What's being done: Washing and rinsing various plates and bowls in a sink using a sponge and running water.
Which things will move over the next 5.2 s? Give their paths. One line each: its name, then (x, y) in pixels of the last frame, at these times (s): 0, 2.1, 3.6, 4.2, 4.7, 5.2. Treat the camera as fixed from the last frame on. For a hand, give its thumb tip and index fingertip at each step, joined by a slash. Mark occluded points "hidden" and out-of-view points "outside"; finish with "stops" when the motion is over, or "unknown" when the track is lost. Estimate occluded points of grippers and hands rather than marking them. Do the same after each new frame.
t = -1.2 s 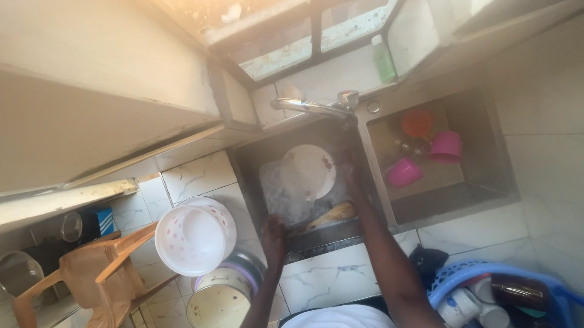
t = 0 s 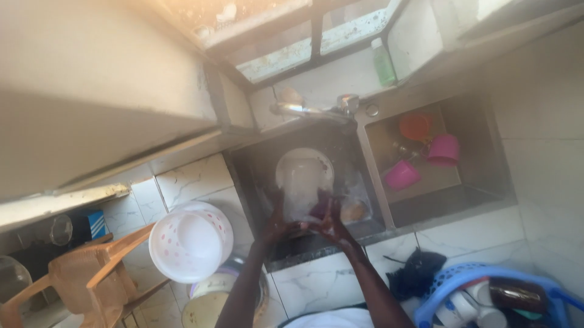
clear plastic jug: (302, 193) (283, 199) (293, 188) (312, 184) (303, 179) (284, 182)
purple scouring sponge: (323, 204) (295, 206) (352, 174) (292, 183) (285, 185) (340, 192)
left hand: (308, 214)/(280, 185) (255, 191)/(250, 176) (278, 173)/(272, 166) (277, 186)/(268, 180) (302, 169)/(291, 152) (299, 175)/(306, 164)
right hand: (306, 216)/(321, 198) (301, 195)/(282, 194) (358, 180)/(356, 178) (279, 184)/(277, 170) (278, 181)/(277, 194) (321, 194)/(334, 175)

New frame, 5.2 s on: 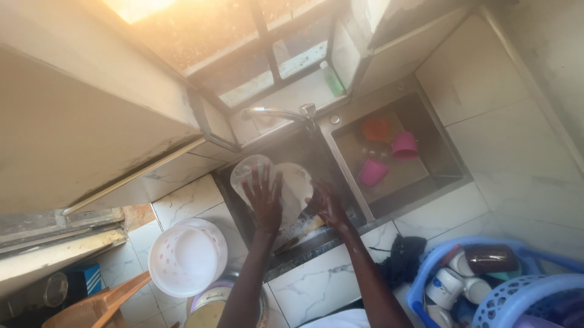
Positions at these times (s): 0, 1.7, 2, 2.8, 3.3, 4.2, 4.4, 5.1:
clear plastic jug: (265, 189) (392, 170) stops
white bowl with red flowers: (292, 184) (292, 184) (292, 184) (292, 184) (292, 184) (287, 188) (286, 193) (297, 198)
purple scouring sponge: (319, 195) hidden hidden (299, 204) (280, 197) (337, 199) (324, 196) (279, 206)
left hand: (279, 183)/(282, 169) (325, 201)/(328, 198) (300, 207)/(299, 197) (290, 214)/(307, 209) (261, 203)/(271, 196) (278, 192)/(269, 188) (268, 195)/(253, 197) (286, 203)/(275, 202)
right hand: (302, 199)/(311, 180) (286, 133)/(281, 130) (333, 196)/(336, 189) (294, 189)/(290, 188) (263, 143)/(262, 135) (343, 190)/(335, 188) (323, 197)/(323, 189) (275, 221)/(277, 210)

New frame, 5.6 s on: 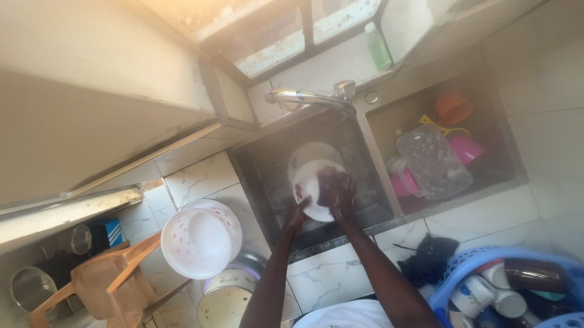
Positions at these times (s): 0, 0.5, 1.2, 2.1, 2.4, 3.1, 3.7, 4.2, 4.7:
white bowl with red flowers: (320, 190) (320, 203) (318, 211) (316, 223) (311, 206) (316, 195) (323, 199) (315, 198) (307, 195)
purple scouring sponge: (329, 182) (316, 183) (304, 193) (352, 225) (331, 184) (295, 191) (316, 176) (367, 161) (355, 170)
left hand: (313, 192)/(308, 189) (298, 208)/(300, 198) (303, 211)/(290, 196) (287, 214)/(295, 192) (286, 213)/(282, 189) (298, 201)/(291, 187) (308, 203)/(298, 183) (300, 207)/(291, 182) (291, 190)/(285, 179)
right hand: (327, 193)/(324, 184) (302, 193)/(298, 189) (298, 191)/(296, 181) (332, 206)/(340, 194) (321, 201)/(330, 175) (302, 194)/(295, 195) (313, 185)/(307, 186) (365, 167)/(361, 154) (353, 166)/(356, 162)

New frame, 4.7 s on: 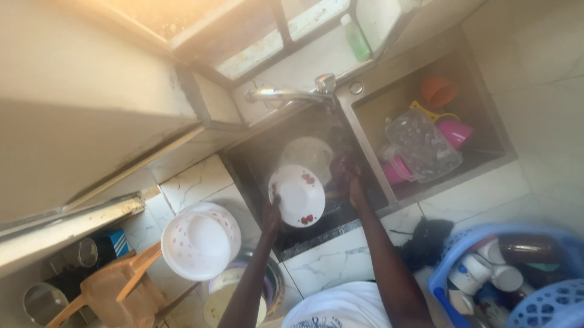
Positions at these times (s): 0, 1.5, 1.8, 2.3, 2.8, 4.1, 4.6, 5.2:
white bowl with red flowers: (297, 195) (309, 210) (302, 211) (284, 184) (295, 197) (300, 197) (299, 196) (317, 184)
purple scouring sponge: (343, 166) (278, 187) (269, 185) (304, 200) (300, 168) (349, 160) (350, 163) (295, 187)
left hand: (280, 191)/(275, 182) (291, 205)/(282, 184) (282, 198)/(280, 188) (270, 187)/(256, 188) (267, 184)/(260, 180) (276, 189)/(272, 187) (276, 189)/(272, 191) (292, 200)/(290, 176)
right hand: (341, 163)/(344, 159) (288, 187)/(280, 183) (271, 194)/(271, 184) (298, 195)/(297, 192) (302, 179)/(300, 156) (354, 159)/(353, 152) (349, 154)/(345, 154) (298, 197)/(301, 184)

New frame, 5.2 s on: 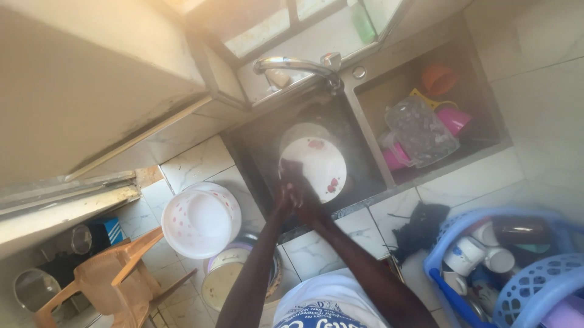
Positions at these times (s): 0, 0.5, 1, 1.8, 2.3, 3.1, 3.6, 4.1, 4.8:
white bowl with red flowers: (313, 169) (306, 188) (300, 184) (298, 181) (289, 183) (312, 161) (300, 166) (294, 171) (287, 176)
purple scouring sponge: (291, 171) (286, 183) (287, 174) (319, 160) (349, 156) (265, 185) (302, 166) (293, 171) (353, 154)
left hand: (288, 184)/(286, 162) (282, 193)/(290, 182) (281, 188)/(271, 178) (272, 188)/(265, 173) (271, 188)/(270, 182) (257, 189)/(256, 199) (283, 184)/(270, 163) (269, 185)/(273, 170) (260, 179)/(282, 174)
right hand: (294, 181)/(298, 169) (312, 149)/(311, 150) (292, 180)/(290, 176) (326, 155)/(317, 155) (362, 155)/(357, 146) (258, 186)/(262, 172) (290, 178)/(300, 165) (297, 170)/(291, 168) (365, 147)/(358, 149)

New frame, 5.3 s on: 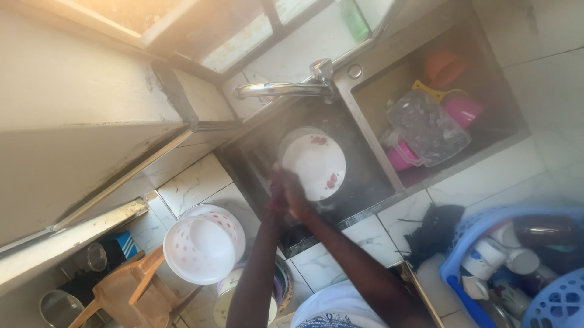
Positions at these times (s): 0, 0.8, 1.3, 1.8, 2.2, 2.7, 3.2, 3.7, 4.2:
white bowl with red flowers: (314, 167) (302, 162) (297, 168) (297, 182) (311, 166) (288, 171) (304, 169) (306, 176) (301, 178)
purple scouring sponge: (278, 193) (303, 180) (310, 179) (314, 184) (342, 182) (350, 145) (307, 146) (297, 152) (333, 169)
left hand: (293, 179)/(286, 166) (271, 191)/(273, 180) (271, 186)/(264, 182) (272, 183)/(272, 170) (280, 201)/(280, 182) (276, 193)/(271, 178) (295, 184)/(290, 174) (300, 186)/(296, 183) (276, 178)/(281, 177)
right hand: (276, 165)/(275, 171) (293, 185)/(293, 177) (298, 187)/(293, 181) (309, 193)/(304, 180) (328, 168)/(332, 150) (359, 133)/(347, 133) (295, 157)/(299, 143) (290, 150)/(298, 143) (331, 147)/(327, 146)

